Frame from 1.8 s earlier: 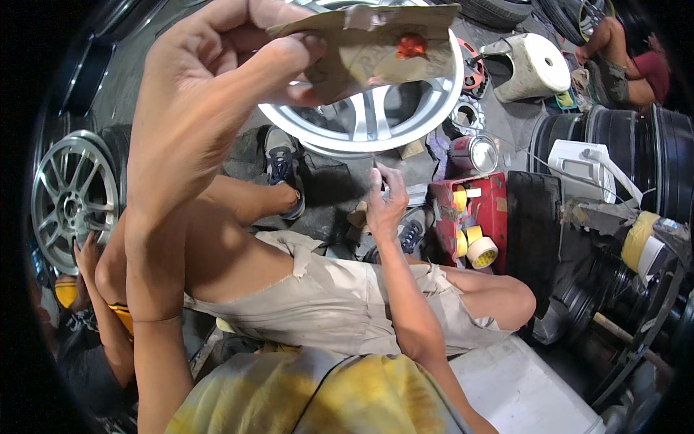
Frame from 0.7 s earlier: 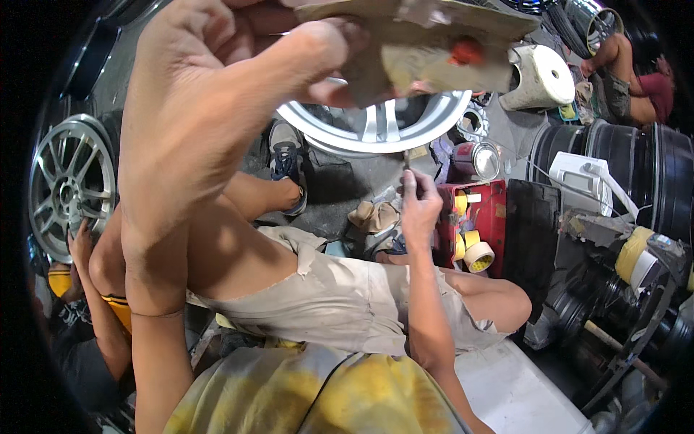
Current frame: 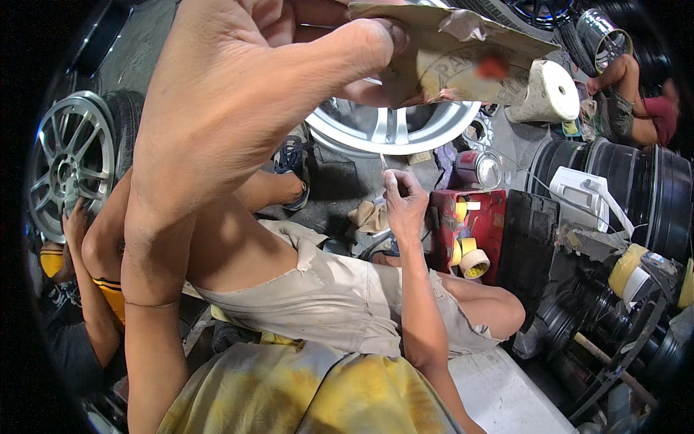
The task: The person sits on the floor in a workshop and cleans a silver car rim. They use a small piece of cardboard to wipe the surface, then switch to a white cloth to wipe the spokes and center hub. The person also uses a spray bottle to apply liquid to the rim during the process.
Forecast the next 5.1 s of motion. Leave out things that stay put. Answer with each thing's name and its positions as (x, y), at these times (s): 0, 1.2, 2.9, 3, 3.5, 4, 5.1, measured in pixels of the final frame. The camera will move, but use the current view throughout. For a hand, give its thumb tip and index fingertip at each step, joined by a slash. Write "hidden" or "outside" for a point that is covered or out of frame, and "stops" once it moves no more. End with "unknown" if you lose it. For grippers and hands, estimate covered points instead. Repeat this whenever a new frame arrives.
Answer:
brown cardboard piece with red putty: (453, 56) (431, 57) (430, 59) (428, 59) (440, 67) stops
thin metal applicator tool: (384, 164) (407, 166) (413, 167) (412, 165) (393, 165) (387, 165) (393, 167)
left hand: (362, 45)/(358, 29) (355, 39)/(359, 19) (359, 42)/(361, 19) (359, 43)/(361, 20) (376, 46)/(371, 32) (359, 42)/(355, 31) (360, 47)/(356, 34)
right hand: (391, 174)/(390, 177) (407, 177)/(403, 174) (409, 169)/(414, 166) (411, 170)/(416, 166) (393, 172)/(398, 168) (385, 171)/(391, 167) (395, 174)/(399, 168)

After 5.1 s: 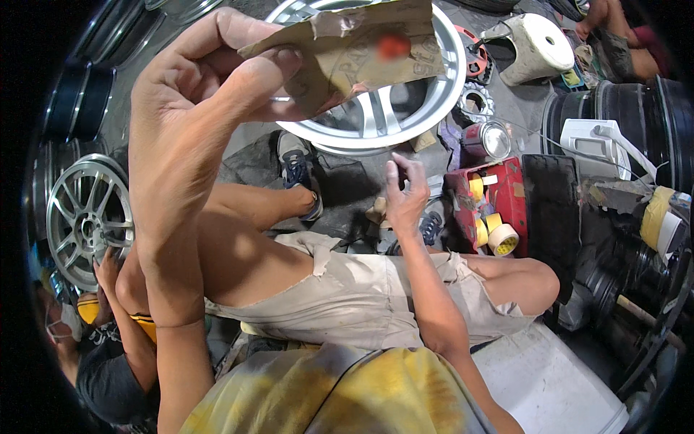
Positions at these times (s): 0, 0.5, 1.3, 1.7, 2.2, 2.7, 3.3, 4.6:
brown cardboard piece with red putty: (352, 52) (352, 53) (339, 40) (355, 43) (322, 43) (344, 41) (332, 46) (333, 26)
thin metal applicator tool: (393, 158) (396, 154) (420, 153) (406, 155) (416, 160) (403, 164) (417, 152) (410, 149)
left hand: (271, 63)/(269, 53) (269, 61)/(267, 54) (254, 76)/(254, 64) (265, 68)/(267, 55) (245, 83)/(249, 65) (267, 76)/(269, 54) (267, 76)/(272, 51) (260, 41)/(270, 28)
right hand: (395, 165)/(398, 158) (396, 155)/(392, 153) (425, 154)/(424, 158) (410, 160)/(408, 163) (417, 162)/(410, 132) (397, 164)/(402, 159) (422, 152)/(423, 160) (407, 155)/(401, 157)

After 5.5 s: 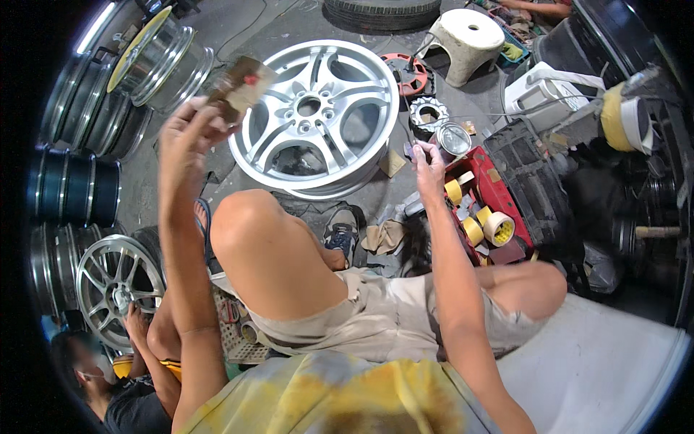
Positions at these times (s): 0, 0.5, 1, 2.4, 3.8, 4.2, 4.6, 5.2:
brown cardboard piece with red putty: (239, 89) (317, 103) (286, 114) hidden hidden hidden hidden hidden
thin metal applicator tool: (413, 142) (414, 137) hidden hidden (406, 138) (410, 124) stops
left hand: (208, 107)/(213, 101) (298, 111)/(299, 113) (270, 124)/(274, 124) (408, 248)/(420, 232) (397, 284)/(407, 268) stops
right hand: (416, 147)/(413, 145) (403, 137)/(400, 140) (407, 112)/(408, 115) (411, 139)/(409, 135) (408, 144)/(409, 137) (414, 131)/(414, 123) stops

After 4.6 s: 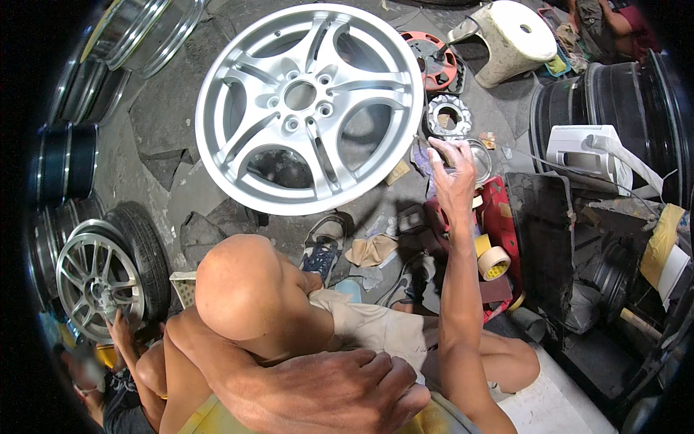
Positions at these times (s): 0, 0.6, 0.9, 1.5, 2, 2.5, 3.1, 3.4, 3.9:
brown cardboard piece with red putty: hidden hidden hidden hidden hidden hidden hidden (83, 224) (269, 241)
thin metal applicator tool: (426, 141) (426, 141) (424, 140) (421, 134) (421, 137) (426, 138) (393, 200) hidden hidden
left hand: (385, 394)/(398, 384) (387, 392)/(398, 384) (389, 391)/(400, 384) (369, 389)/(378, 383) (378, 388)/(385, 385) (373, 345)/(378, 328) (351, 383)/(353, 354) (122, 197)/(119, 182) (264, 239)/(267, 232)
right hand: (434, 152)/(435, 140) (435, 153)/(436, 140) (436, 152)/(437, 140) (425, 146)/(420, 144) (431, 146)/(428, 144) (427, 143)/(422, 143) (396, 204)/(394, 206) (396, 230)/(397, 231) (385, 250)/(389, 243)

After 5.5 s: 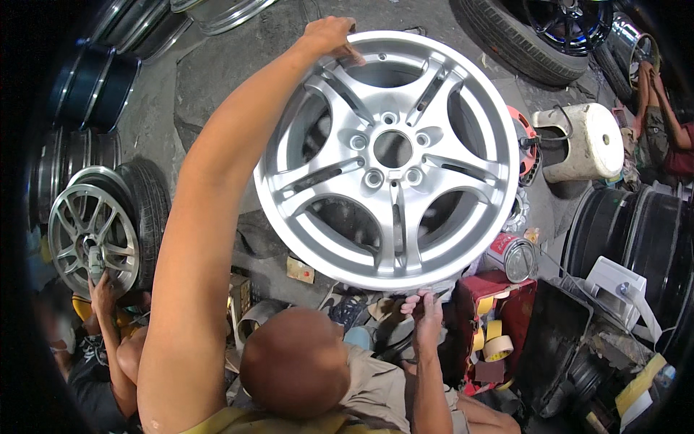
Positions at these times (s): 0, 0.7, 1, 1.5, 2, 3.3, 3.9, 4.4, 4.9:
thin metal applicator tool: (438, 294) (433, 289) (431, 290) (433, 290) (447, 293) hidden (423, 332) (423, 329) (401, 298)
silver five-double-spoke car rim: (391, 150) (388, 148) (391, 148) (395, 148) (389, 148) (407, 165) stops
left hand: (361, 63)/(352, 28) (358, 49)/(352, 32) (342, 62)/(343, 40) (366, 43)/(343, 42) (336, 52)/(335, 43) (333, 297)/(344, 292) (345, 295)/(352, 297) (348, 287)/(356, 292) (361, 312)/(364, 306)
right hand: (431, 293)/(419, 293) (425, 291)/(414, 291) (424, 290)/(413, 291) (424, 290)/(413, 291) (440, 290)/(424, 290) (410, 338)/(417, 328) (419, 330)/(424, 326) (419, 327)/(425, 323) (390, 298)/(400, 297)

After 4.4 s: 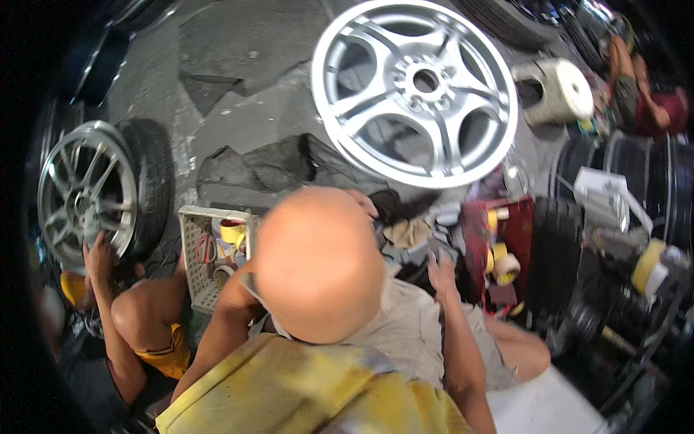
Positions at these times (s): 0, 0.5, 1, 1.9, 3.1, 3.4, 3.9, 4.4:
thin metal applicator tool: (436, 255) (411, 226) (431, 231) (400, 242) (395, 245) (414, 253) (393, 248) (417, 240)
beige rag: (407, 232) (407, 232) (403, 232) (404, 228) (397, 226) (404, 226) (404, 227) (401, 213)
left hand: (366, 209)/(372, 216) (383, 228)/(382, 227) (408, 226)/(405, 227) (399, 233)/(395, 239) (398, 227)/(394, 225) (399, 222)/(399, 224) (402, 222)/(403, 222) (399, 210)/(399, 210)
right hand: (432, 251)/(436, 251) (402, 226)/(409, 225) (428, 232)/(424, 235) (401, 239)/(395, 249) (397, 241)/(390, 253) (418, 245)/(408, 254) (394, 242)/(389, 252) (417, 245)/(411, 253)

